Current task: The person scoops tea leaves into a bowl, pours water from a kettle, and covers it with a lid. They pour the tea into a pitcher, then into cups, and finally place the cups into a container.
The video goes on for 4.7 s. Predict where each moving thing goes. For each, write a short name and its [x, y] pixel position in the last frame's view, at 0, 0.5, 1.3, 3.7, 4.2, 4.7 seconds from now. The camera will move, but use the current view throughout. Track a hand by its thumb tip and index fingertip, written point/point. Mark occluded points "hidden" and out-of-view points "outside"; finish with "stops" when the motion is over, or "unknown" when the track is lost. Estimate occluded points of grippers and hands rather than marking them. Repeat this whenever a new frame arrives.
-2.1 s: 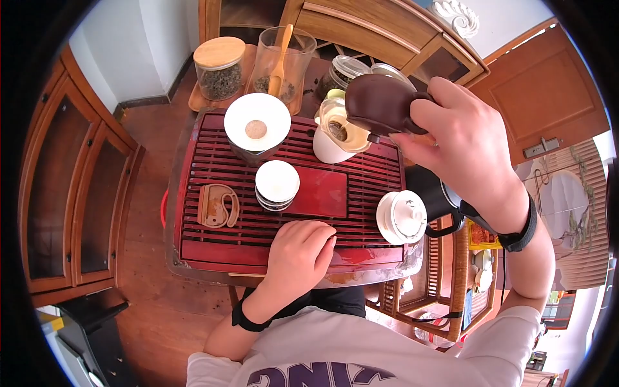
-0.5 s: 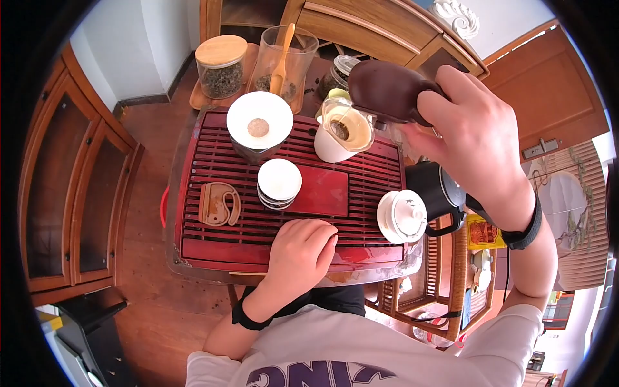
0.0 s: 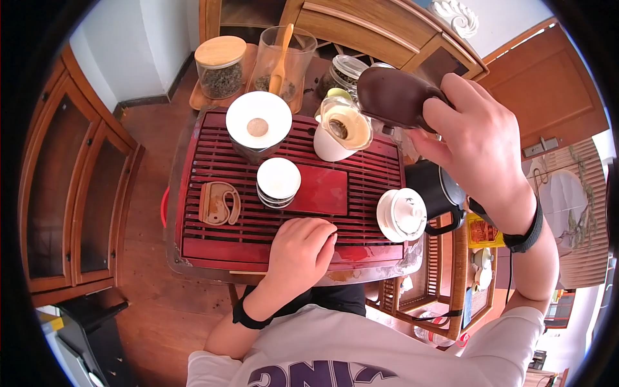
brown clay teapot: [393, 89] [400, 87] [410, 75] [390, 99] [386, 97] [381, 97]

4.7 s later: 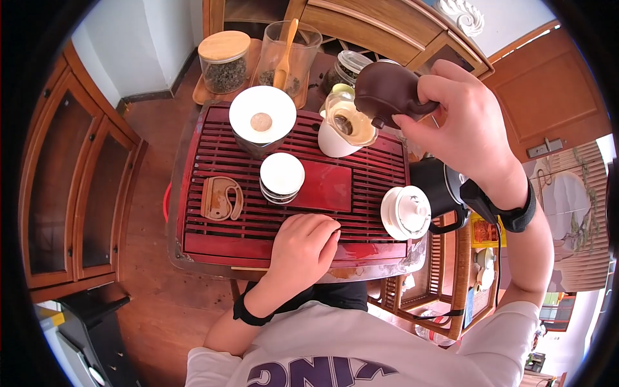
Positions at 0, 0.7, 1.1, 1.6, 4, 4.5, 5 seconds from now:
brown clay teapot: [388, 93] [393, 101] [396, 100] [399, 105] [408, 106] [411, 107] [413, 96]
right hand: [409, 118]/[430, 104] [409, 126]/[430, 117] [410, 128]/[425, 120] [413, 132]/[427, 126] [409, 97]/[426, 90] [416, 96]/[426, 94] [412, 86]/[425, 79]

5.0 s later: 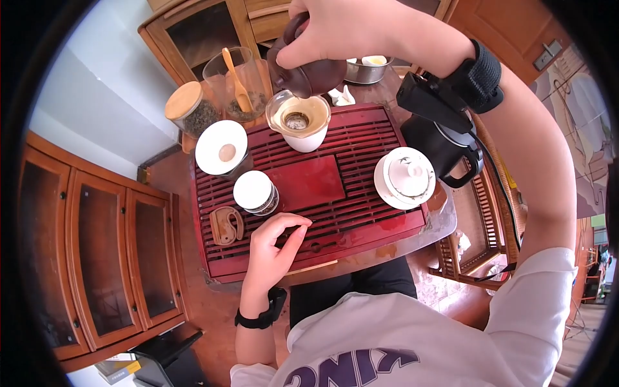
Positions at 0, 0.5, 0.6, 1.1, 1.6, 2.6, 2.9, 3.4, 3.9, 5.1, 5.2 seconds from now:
brown clay teapot: [309, 67] [299, 65] [297, 67] [297, 73] [285, 77] [267, 86] [246, 98] [207, 118] [158, 147] [173, 158] [172, 161]
right hand: [289, 62]/[319, 41] [273, 67]/[307, 39] [271, 70]/[306, 41] [285, 71]/[312, 47] [282, 76]/[305, 51] [312, 71]/[338, 60] [317, 68]/[340, 59] [302, 76]/[331, 55] [291, 87]/[309, 59] [319, 107]/[334, 84] [320, 108]/[336, 85]

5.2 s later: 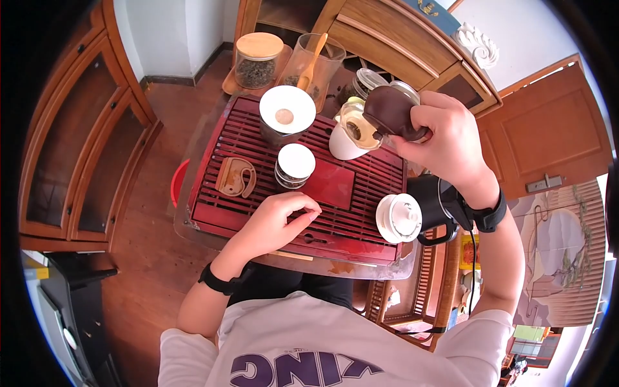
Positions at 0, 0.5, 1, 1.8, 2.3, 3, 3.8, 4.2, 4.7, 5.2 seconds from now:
brown clay teapot: [391, 113] [407, 129] [422, 151] [396, 156] [407, 167] stops
right hand: [401, 139]/[425, 135] [417, 122]/[428, 143] [439, 146]/[431, 165] [402, 157]/[402, 183] [406, 168]/[405, 177] [346, 147]/[359, 98] [339, 151]/[359, 101] [339, 144]/[367, 102] [335, 134]/[362, 112] [338, 136]/[375, 114]

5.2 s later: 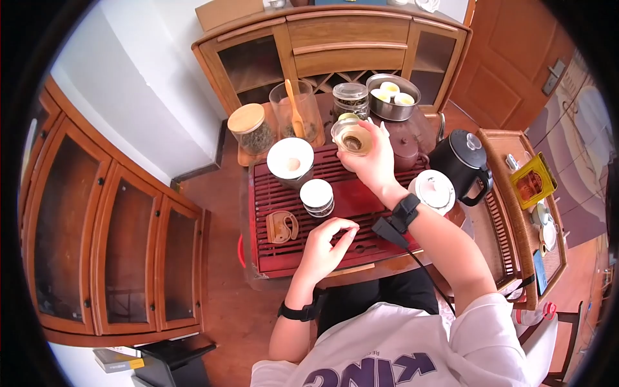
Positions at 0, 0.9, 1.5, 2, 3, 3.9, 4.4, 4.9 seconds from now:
white pitcher with tea strainer: [352, 141] [354, 159] [354, 161] [354, 160] [353, 138] [333, 131] [313, 131] [313, 127]
right hand: [341, 156]/[359, 121] [341, 173]/[353, 162] [340, 178]/[363, 134] [340, 176]/[357, 144] [342, 158]/[359, 123] [328, 152]/[337, 117] [319, 152]/[310, 122] [319, 148]/[308, 119]

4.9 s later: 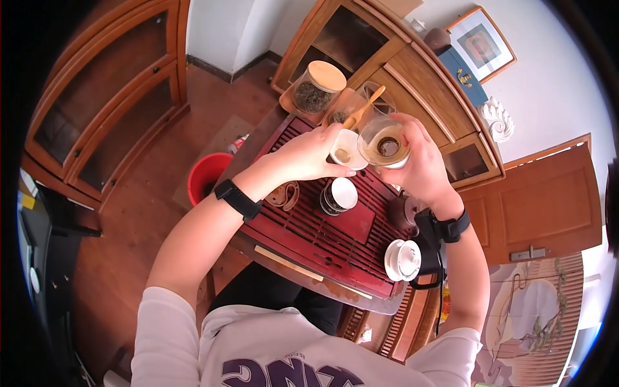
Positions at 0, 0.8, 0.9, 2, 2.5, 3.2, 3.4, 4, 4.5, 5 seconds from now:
white pitcher with tea strainer: [386, 145] [389, 146] [387, 146] [389, 143] [389, 142] [393, 156] [390, 168] [381, 175] [385, 179] [385, 181]
right hand: [382, 166]/[402, 142] [385, 164]/[409, 145] [384, 166]/[404, 145] [386, 163]/[406, 143] [391, 166]/[406, 144] [379, 166]/[409, 157] [377, 170]/[407, 172] [372, 180]/[398, 183] [373, 202]/[409, 182] [364, 268]/[385, 251]

